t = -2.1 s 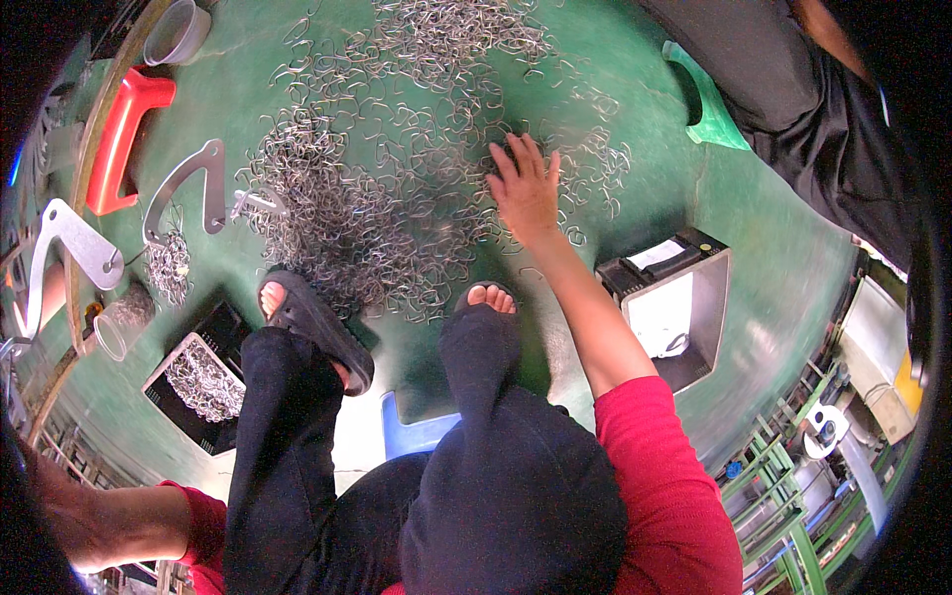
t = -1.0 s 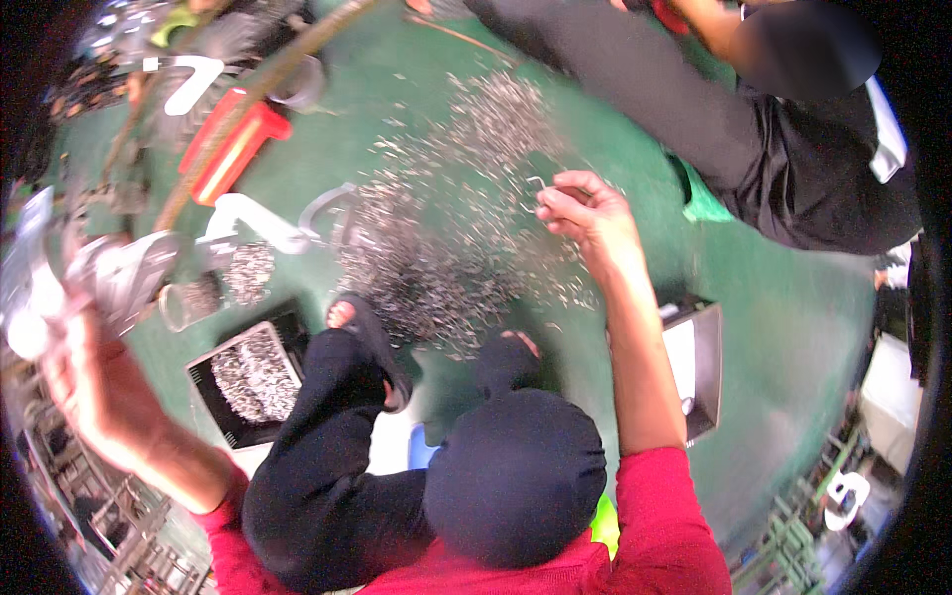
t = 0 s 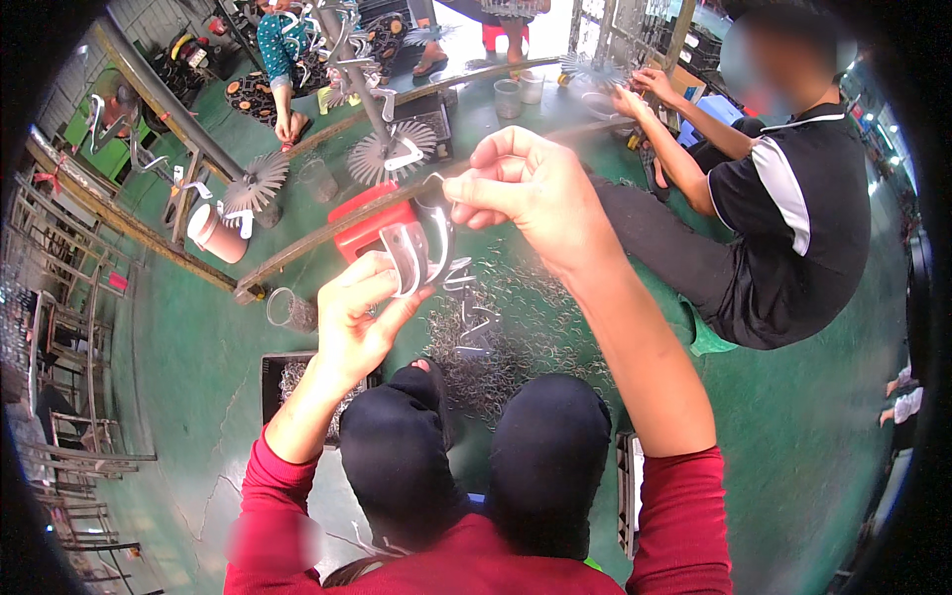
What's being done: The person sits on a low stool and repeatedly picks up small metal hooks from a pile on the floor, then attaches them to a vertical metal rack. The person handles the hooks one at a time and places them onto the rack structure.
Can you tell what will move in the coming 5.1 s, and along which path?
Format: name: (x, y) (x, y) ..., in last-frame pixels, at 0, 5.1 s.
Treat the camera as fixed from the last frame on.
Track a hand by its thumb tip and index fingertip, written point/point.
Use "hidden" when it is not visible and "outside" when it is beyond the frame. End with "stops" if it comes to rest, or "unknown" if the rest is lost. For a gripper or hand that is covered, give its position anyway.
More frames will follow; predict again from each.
right hand: (450, 183)/(469, 165) (589, 254)/(585, 256)

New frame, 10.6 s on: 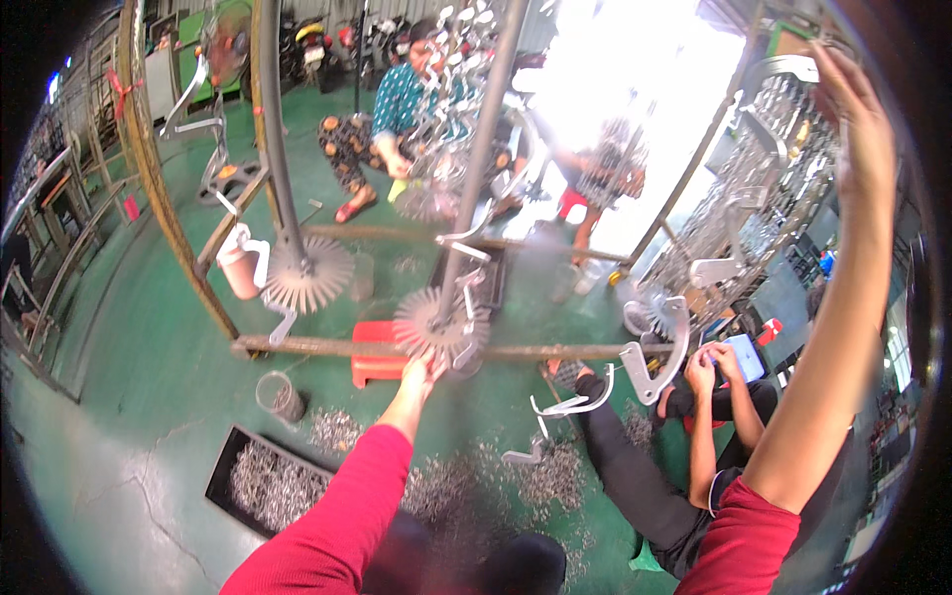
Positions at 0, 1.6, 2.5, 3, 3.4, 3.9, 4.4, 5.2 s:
chain of curved silver metal brackets: (711, 272) (568, 143) (540, 169) (454, 309) stops
left hand: (430, 348)/(427, 341) (416, 364)/(420, 364) (419, 368)/(426, 364) (406, 348)/(412, 349) (370, 316)/(374, 317) (438, 403)/(438, 401) (485, 472)/(483, 465) (466, 486)/(463, 473)
right hand: (817, 48)/(811, 35) outside outside (755, 407)/(763, 388) outside outside stops

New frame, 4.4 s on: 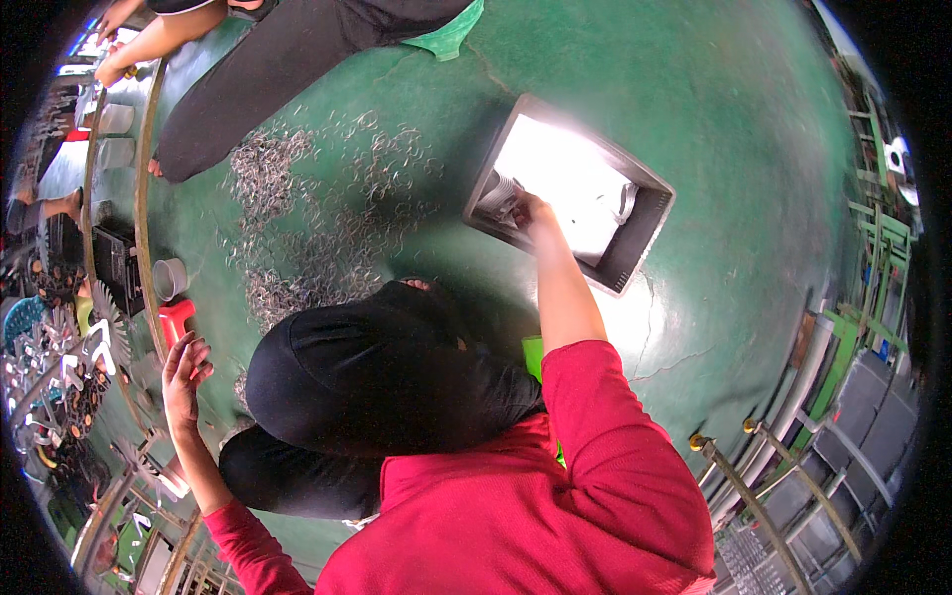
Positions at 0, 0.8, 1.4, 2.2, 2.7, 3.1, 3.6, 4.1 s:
bunch of curved silver metal brackets: (503, 202) (500, 199) (434, 181) (327, 295) (316, 316) (314, 309) (301, 299) (300, 297)
small metal wire hook: hidden hidden hidden hidden hidden (359, 170) (289, 252) (276, 257)
left hand: (187, 348)/(193, 334) (191, 385)/(194, 369) (239, 344)/(241, 323) (345, 321)/(334, 302) (319, 323)/(324, 313) (317, 320)/(320, 311) (309, 314)/(302, 297) (309, 315)/(304, 300)
right hand: (513, 188)/(518, 196) (509, 189)/(510, 190) (433, 185)/(439, 185) (317, 303)/(339, 316) (368, 168)/(376, 162) (355, 173)/(363, 165) (290, 249)/(295, 232) (278, 257)/(283, 239)

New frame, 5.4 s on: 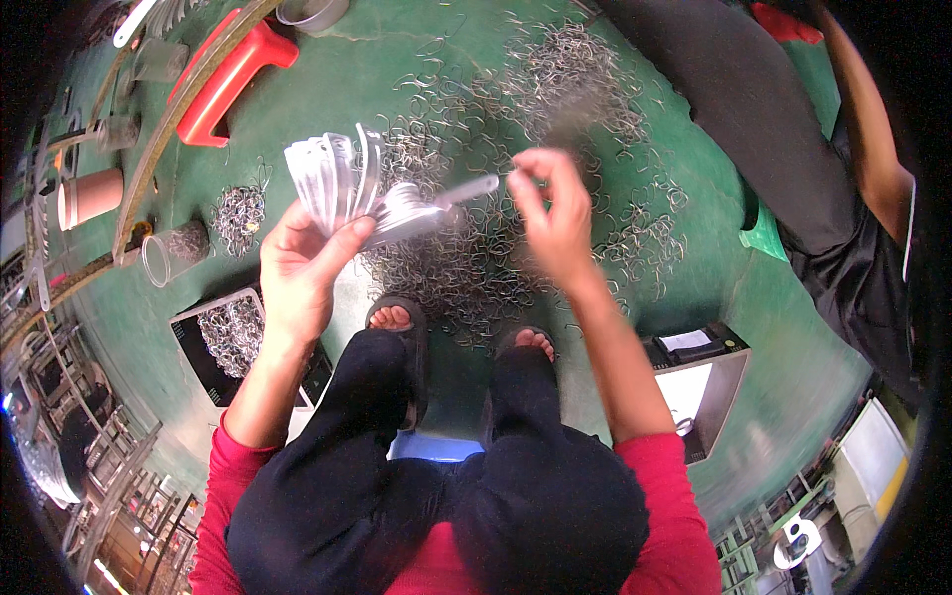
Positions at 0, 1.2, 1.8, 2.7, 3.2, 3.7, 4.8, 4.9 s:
bunch of curved silver metal brackets: (354, 190) (323, 194) (314, 195) (301, 199) stops
left hand: (352, 229)/(348, 205) (316, 222)/(311, 195) (303, 220)/(303, 193) (291, 225)/(289, 201) stops
right hand: (515, 178)/(522, 161) (514, 206)/(518, 166) (500, 274)/(503, 229) (493, 295)/(487, 255) (468, 289)/(461, 248) (523, 194)/(530, 154) (481, 286)/(479, 244) (488, 285)/(484, 249)

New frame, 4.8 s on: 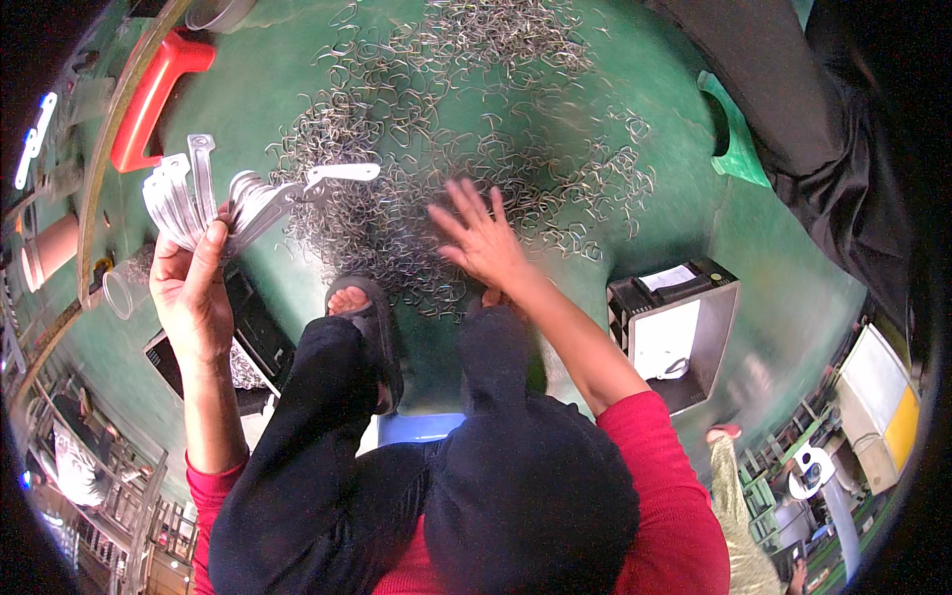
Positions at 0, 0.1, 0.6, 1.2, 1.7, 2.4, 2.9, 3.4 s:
bunch of curved silver metal brackets: (213, 201) (212, 203) (212, 205) (293, 186) (318, 214) (177, 205) (159, 223) (130, 236)
small metal wire hook: hidden hidden hidden (404, 102) (318, 123) (255, 213) (278, 207) hidden
left hand: (205, 235)/(199, 206) (205, 235)/(199, 208) (206, 236)/(201, 204) (294, 238)/(289, 202) (314, 252)/(312, 222) (164, 240)/(159, 199) (170, 269)/(146, 238) (124, 284)/(100, 239)
right hand: (437, 250)/(427, 206) (444, 247)/(432, 210) (540, 124)/(548, 122) (429, 117)/(430, 96) (332, 123)/(350, 90) (304, 226)/(324, 227) (297, 213)/(310, 211) (557, 119)/(563, 112)

